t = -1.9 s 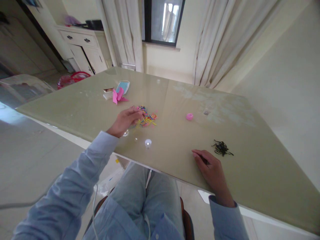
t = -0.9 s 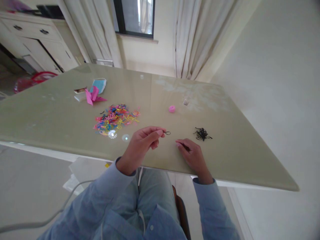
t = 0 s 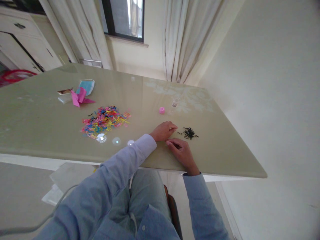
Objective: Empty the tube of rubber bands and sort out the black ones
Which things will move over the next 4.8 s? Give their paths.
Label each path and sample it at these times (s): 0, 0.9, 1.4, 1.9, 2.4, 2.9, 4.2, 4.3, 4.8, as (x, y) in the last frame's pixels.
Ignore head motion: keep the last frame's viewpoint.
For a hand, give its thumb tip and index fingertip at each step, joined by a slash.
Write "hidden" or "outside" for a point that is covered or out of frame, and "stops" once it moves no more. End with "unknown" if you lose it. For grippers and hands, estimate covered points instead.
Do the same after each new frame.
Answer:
black rubber band: hidden hidden hidden hidden (94, 112) (109, 125) (189, 133) (189, 134) hidden
left hand: (175, 130)/(178, 130) (131, 135)/(136, 135) (130, 138)/(135, 138) (130, 137)/(134, 139) (130, 134)/(135, 136) unknown
right hand: (168, 142)/(165, 145) (129, 125)/(130, 124) (97, 118)/(97, 119) (98, 113)/(101, 118) (94, 112)/(95, 114) (106, 129)/(110, 130) (190, 135)/(190, 133) (190, 136)/(189, 134) (184, 139)/(183, 137)

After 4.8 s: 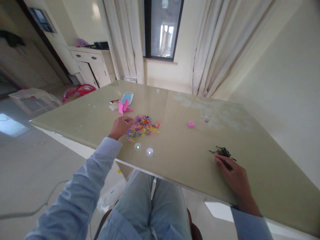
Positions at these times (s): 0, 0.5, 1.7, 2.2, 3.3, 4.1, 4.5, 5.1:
black rubber band: hidden hidden (152, 136) (174, 142) (216, 150) hidden hidden hidden
left hand: (133, 122)/(134, 122) (128, 123)/(129, 124) (155, 138)/(154, 141) (176, 146)/(175, 150) (214, 148)/(213, 152) (164, 148)/(166, 149) (161, 142)/(162, 145) (159, 147)/(164, 148)
right hand: (218, 160)/(215, 157) (217, 160)/(216, 158) (218, 160)/(215, 157) (218, 160)/(214, 158) (219, 160)/(215, 159) (213, 157)/(212, 158) (157, 129)/(156, 129) (131, 120)/(130, 123)

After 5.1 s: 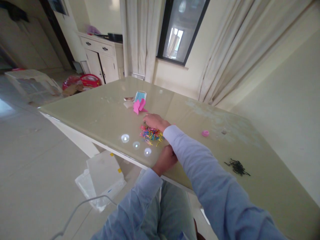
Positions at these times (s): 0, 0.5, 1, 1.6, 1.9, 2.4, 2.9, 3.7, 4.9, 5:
black rubber band: (145, 122) (144, 121) (179, 133) (217, 156) (227, 158) (240, 168) hidden hidden hidden hidden
left hand: (179, 154)/(183, 155) (179, 154)/(183, 156) (181, 151)/(181, 155) (183, 150)/(182, 151) (183, 150)/(181, 150) (183, 151)/(181, 150) (183, 150)/(181, 150) (148, 124)/(149, 124) (151, 122)/(152, 124) (156, 124)/(155, 126)
right hand: (147, 121)/(145, 123) (146, 121)/(146, 124) (181, 134)/(179, 135) (217, 157)/(214, 157) (227, 162)/(223, 161) (241, 169)/(239, 169) (239, 173)/(235, 171) (232, 174)/(228, 172) stops

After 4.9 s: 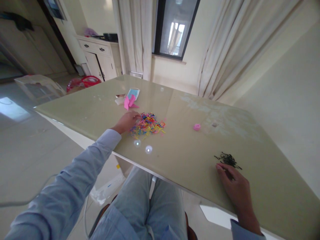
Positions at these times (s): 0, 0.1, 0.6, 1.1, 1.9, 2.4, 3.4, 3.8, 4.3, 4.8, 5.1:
black rubber band: hidden (141, 116) (168, 140) (194, 148) (225, 159) hidden hidden hidden hidden hidden hidden
black rubber band: hidden hidden hidden hidden hidden hidden hidden hidden hidden (159, 115) (171, 122)
left hand: (139, 118)/(141, 119) (142, 118)/(142, 121) (167, 140)/(168, 141) (193, 146)/(193, 146) (224, 161)/(222, 163) (206, 156)/(207, 156) (171, 146)/(175, 147) stops
right hand: (218, 167)/(217, 166) (218, 167)/(217, 166) (219, 167)/(217, 166) (220, 166)/(216, 166) (242, 170)/(236, 168) (241, 169)/(236, 168) (166, 121)/(164, 120) (156, 115)/(154, 115) (155, 114)/(154, 116) (161, 113)/(159, 116) (175, 122)/(172, 122)

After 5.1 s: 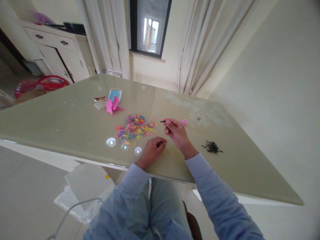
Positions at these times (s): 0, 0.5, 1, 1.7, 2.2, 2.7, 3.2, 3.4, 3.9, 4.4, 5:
black rubber band: (162, 121) (199, 140) (211, 143) (213, 147) hidden hidden hidden hidden hidden hidden hidden
black rubber band: hidden hidden hidden hidden hidden hidden hidden hidden hidden (141, 132) (177, 146)
left hand: (165, 143)/(167, 144) (166, 143)/(166, 144) (165, 143)/(165, 144) (165, 144)/(165, 144) (150, 135)/(151, 135) (121, 126)/(123, 127) (120, 126)/(123, 128) (122, 127)/(122, 128) (120, 125)/(120, 126) (144, 133)/(141, 135) (180, 148)/(179, 148)
right hand: (166, 122)/(163, 121) (206, 141)/(199, 139) (217, 147)/(212, 144) (215, 148)/(213, 147) (200, 154)/(197, 153) stops

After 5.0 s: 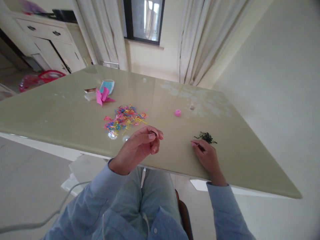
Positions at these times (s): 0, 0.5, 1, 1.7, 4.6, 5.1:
black rubber band: (154, 134) (173, 140) (200, 134) hidden hidden hidden
left hand: (156, 136)/(157, 137) (176, 143)/(175, 144) (196, 132)/(198, 134) (171, 132)/(175, 132) (162, 138)/(167, 134) (162, 138)/(168, 134)
right hand: (193, 143)/(191, 144) (194, 143)/(191, 143) (193, 148)/(190, 149) (192, 146)/(189, 147) (128, 112)/(128, 116) (132, 112)/(132, 113)

